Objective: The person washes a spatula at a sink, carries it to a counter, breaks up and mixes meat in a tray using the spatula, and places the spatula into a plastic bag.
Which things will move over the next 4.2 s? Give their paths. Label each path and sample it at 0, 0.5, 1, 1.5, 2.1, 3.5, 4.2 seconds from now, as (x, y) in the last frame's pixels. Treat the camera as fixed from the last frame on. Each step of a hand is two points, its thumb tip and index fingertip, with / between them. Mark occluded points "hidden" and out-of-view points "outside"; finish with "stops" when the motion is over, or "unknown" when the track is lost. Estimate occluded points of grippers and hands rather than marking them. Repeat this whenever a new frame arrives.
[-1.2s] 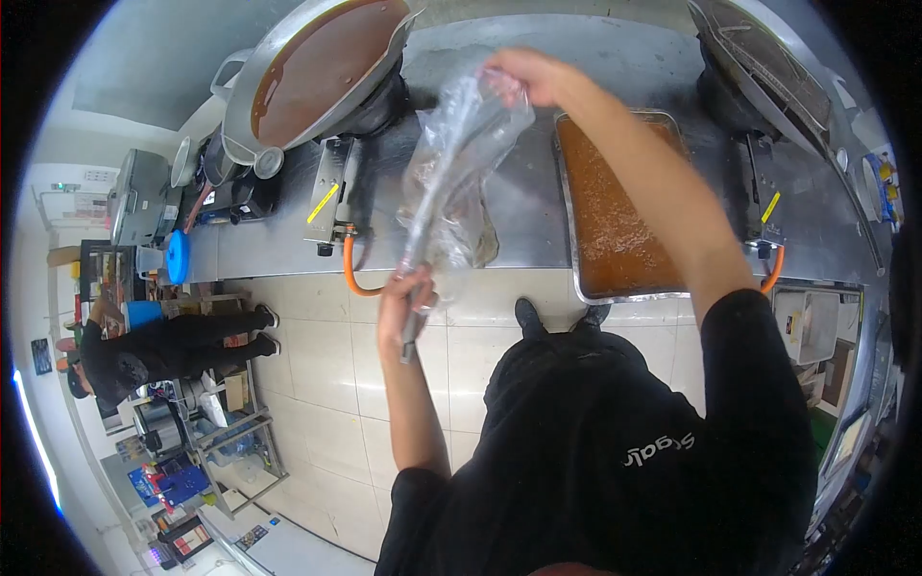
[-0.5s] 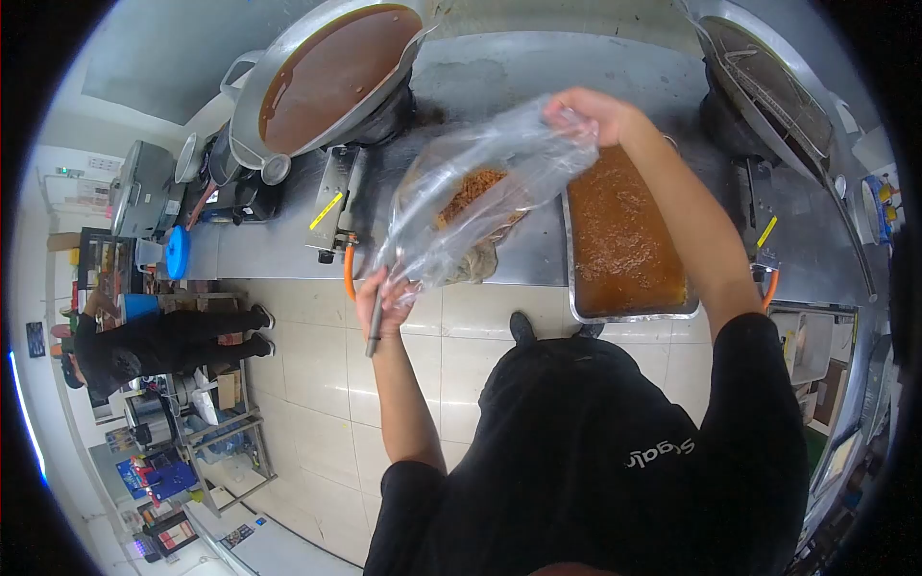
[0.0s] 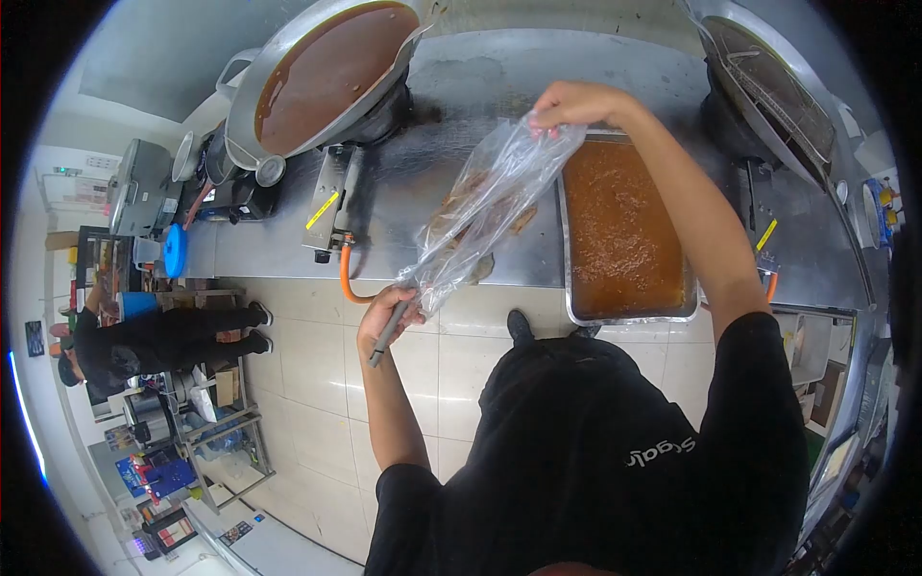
long metal spatula: (451, 239) (443, 232) (448, 226) (444, 218) (469, 223) stops
left hand: (408, 287)/(424, 286) (404, 293)/(421, 277) (378, 292)/(409, 263) (398, 266)/(398, 251) (368, 245)/(375, 215) (389, 243)/(380, 231) (395, 257)/(408, 249)
right hand: (535, 126)/(534, 129) (522, 115)/(516, 125) (523, 94)/(516, 105) (550, 124)/(540, 134) (564, 123)/(549, 128) (547, 135)/(516, 119) (522, 102)/(518, 92)

